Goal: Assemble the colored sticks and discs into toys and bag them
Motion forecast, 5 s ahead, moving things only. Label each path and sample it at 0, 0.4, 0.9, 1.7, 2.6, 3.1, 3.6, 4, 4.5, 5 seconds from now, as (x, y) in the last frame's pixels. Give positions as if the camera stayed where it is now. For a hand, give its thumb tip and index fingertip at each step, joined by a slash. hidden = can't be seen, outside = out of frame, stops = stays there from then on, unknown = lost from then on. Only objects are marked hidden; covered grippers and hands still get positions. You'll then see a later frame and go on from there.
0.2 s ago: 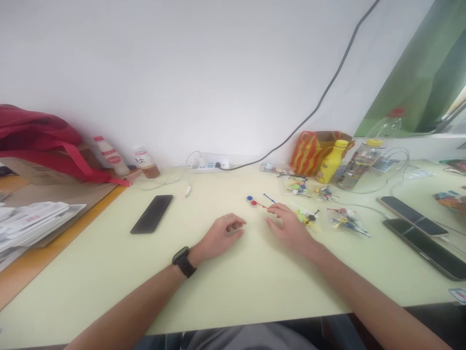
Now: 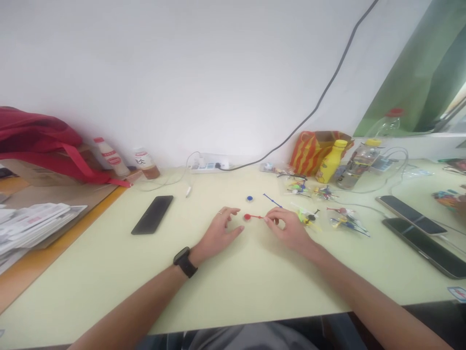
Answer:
red stick: (259, 218) (257, 216) (249, 232) (247, 230) (252, 233) (253, 232) (253, 228) (253, 228) (251, 226) (253, 233)
red disc: (248, 217) (242, 228) (246, 227) (248, 227) (249, 229) (251, 230) (250, 227) (250, 227) (248, 225) (251, 229)
left hand: (242, 227)/(243, 215) (245, 230)/(243, 229) (252, 236)/(251, 228) (250, 233)/(253, 228) (249, 238)/(253, 235) (251, 235)/(252, 230) (249, 233)/(248, 229) (249, 232)/(247, 228) (248, 230)/(246, 227) (250, 234)/(249, 229)
right hand: (267, 219)/(266, 227) (266, 221)/(265, 222) (255, 231)/(253, 231) (259, 230)/(254, 233) (258, 227)/(257, 228) (263, 220)/(261, 215) (267, 222)/(268, 237) (265, 222)/(260, 208) (268, 217)/(282, 244) (255, 234)/(255, 219)

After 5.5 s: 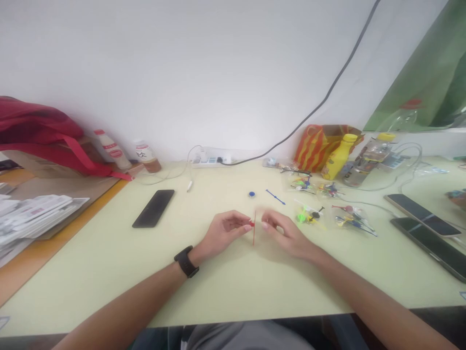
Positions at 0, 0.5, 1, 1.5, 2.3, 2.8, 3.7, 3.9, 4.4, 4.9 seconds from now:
red stick: (254, 227) (254, 227) (254, 228) (255, 226) (242, 209) (245, 210) (244, 215) stops
red disc: (252, 225) (253, 225) (251, 225) (252, 224) (240, 208) (242, 211) (243, 214) stops
blue stick: (275, 196) (275, 196) (275, 196) (275, 196) (275, 196) (275, 196) (268, 204) (268, 202) (268, 199) (267, 206)
left hand: (250, 229)/(250, 225) (251, 231)/(251, 226) (250, 230)/(250, 225) (251, 229)/(250, 225) (238, 209)/(244, 205) (239, 214)/(242, 206) (241, 220)/(244, 210) (240, 220)/(243, 210) (241, 218)/(244, 210) (240, 213)/(246, 219)
right hand: (264, 225)/(263, 227) (258, 230)/(261, 225) (262, 227)/(264, 200) (261, 228)/(273, 239) (261, 225)/(256, 216) (265, 217)/(266, 206) (268, 215)/(267, 210) (268, 216)/(267, 208) (272, 213)/(265, 203) (276, 214)/(269, 208)

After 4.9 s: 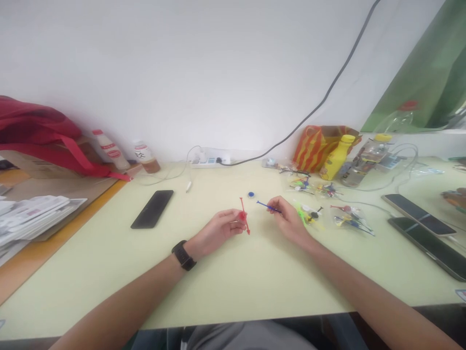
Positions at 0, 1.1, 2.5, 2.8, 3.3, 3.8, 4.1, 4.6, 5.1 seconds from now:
red stick: (245, 216) (278, 211) hidden (290, 205) stops
red disc: (242, 216) (278, 214) hidden hidden hidden hidden hidden hidden (292, 206)
blue stick: (268, 206) (283, 208) (264, 198) (261, 196) (260, 197) (261, 198) (262, 208) (259, 221) (246, 227)
blue disc: (251, 193) (251, 193) (251, 193) (251, 193) (251, 193) (252, 194) (249, 207) (246, 226) (248, 223)
left hand: (240, 213)/(246, 219) (245, 217)/(245, 222) (247, 221)/(247, 226) (248, 221)/(248, 226) (247, 221)/(247, 226) (248, 221)/(247, 226) (245, 221)/(243, 213) (249, 232)/(250, 226) (252, 231)/(254, 223)
right hand: (275, 214)/(269, 209) (280, 215)/(282, 218) (271, 208)/(264, 210) (271, 210)/(262, 205) (269, 213)/(261, 204) (268, 214)/(262, 204) (271, 212)/(267, 215) (268, 219)/(267, 226) (259, 227)/(253, 231)

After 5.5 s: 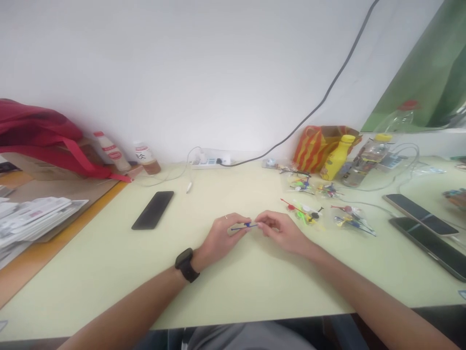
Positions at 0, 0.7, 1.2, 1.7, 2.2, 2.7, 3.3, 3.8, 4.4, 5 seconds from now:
red stick: (290, 206) (290, 206) (290, 206) (290, 206) (290, 206) (290, 206) (290, 206) (290, 206) (268, 211) (249, 220)
red disc: (291, 207) (291, 207) (291, 207) (291, 207) (291, 207) (291, 207) (291, 207) (291, 207) (269, 213) (249, 220)
blue stick: (246, 227) (255, 230) (253, 227) (254, 225) (255, 229) (255, 228) (252, 225) (242, 210) (239, 206) (233, 203)
blue disc: (248, 225) (251, 231) (250, 224) (251, 223) (254, 227) (252, 226) (250, 223) (241, 210) (237, 206) (233, 203)
black spinner toy: (315, 215) (315, 215) (315, 215) (315, 215) (315, 215) (315, 215) (315, 215) (299, 218) (282, 221) (255, 231)
left hand: (249, 230)/(253, 224) (254, 237)/(256, 231) (251, 228)/(250, 221) (250, 228)/(248, 223) (252, 232)/(250, 227) (251, 231)/(249, 225) (249, 226)/(249, 222) (238, 211)/(242, 206) (234, 207)/(237, 203) (231, 204)/(232, 200)
right hand: (259, 225)/(256, 225) (260, 224)/(259, 223) (267, 217)/(260, 210) (270, 212)/(277, 235) (256, 232)/(256, 223) (265, 222)/(261, 221) (260, 223)/(266, 230) (296, 200)/(306, 196) (272, 220)/(267, 214) (290, 208)/(299, 215)

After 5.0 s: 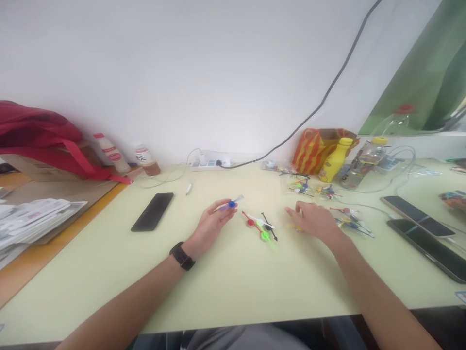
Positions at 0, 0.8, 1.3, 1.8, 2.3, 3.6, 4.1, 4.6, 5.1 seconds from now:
blue stick: (232, 204) (232, 213) (239, 225) stops
blue disc: (232, 204) (231, 212) (240, 224) stops
yellow spinner toy: (296, 227) (260, 229) (264, 228) stops
clear plastic bag: hidden hidden hidden hidden (277, 173) (246, 193) (252, 179) (249, 183) (247, 162)
left hand: (230, 206)/(231, 201) (239, 215)/(236, 214) (243, 217)/(244, 215) (240, 126)/(237, 132) (234, 162)/(234, 157) (238, 169)/(232, 176) (237, 156)/(233, 165) (238, 173)/(235, 175) (230, 163)/(227, 167)
right hand: (288, 209)/(297, 216) (266, 229)/(264, 230) (275, 198)/(273, 192) (271, 181)/(276, 178) (285, 161)/(279, 160) (263, 174)/(268, 179) (260, 172)/(259, 167) (260, 186)/(253, 179) (266, 161)/(268, 158)

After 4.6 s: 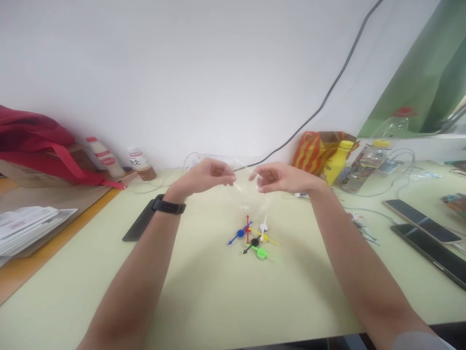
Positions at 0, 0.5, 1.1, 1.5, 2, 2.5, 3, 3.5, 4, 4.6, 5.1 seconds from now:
clear plastic bag: (249, 190) (247, 168) (241, 172) (238, 173) (236, 166) (237, 185) (241, 187) (245, 187) (245, 181) (246, 189) (241, 191)
left hand: (238, 180)/(235, 181) (230, 169)/(226, 173) (224, 159)/(222, 171) (223, 163)/(219, 171) (220, 162)/(214, 164) (234, 175)/(243, 163) (244, 188)/(257, 171) (244, 177)/(262, 174) (248, 173)/(255, 174) (254, 181)/(255, 185) (239, 179)/(256, 183)
right hand: (261, 194)/(254, 186) (267, 167)/(269, 163) (262, 176)/(262, 153) (258, 180)/(248, 161) (255, 175)/(251, 167) (257, 172)/(256, 176) (260, 177)/(258, 179) (258, 175)/(260, 178) (258, 176)/(260, 173) (258, 196)/(249, 194) (255, 182)/(249, 184)

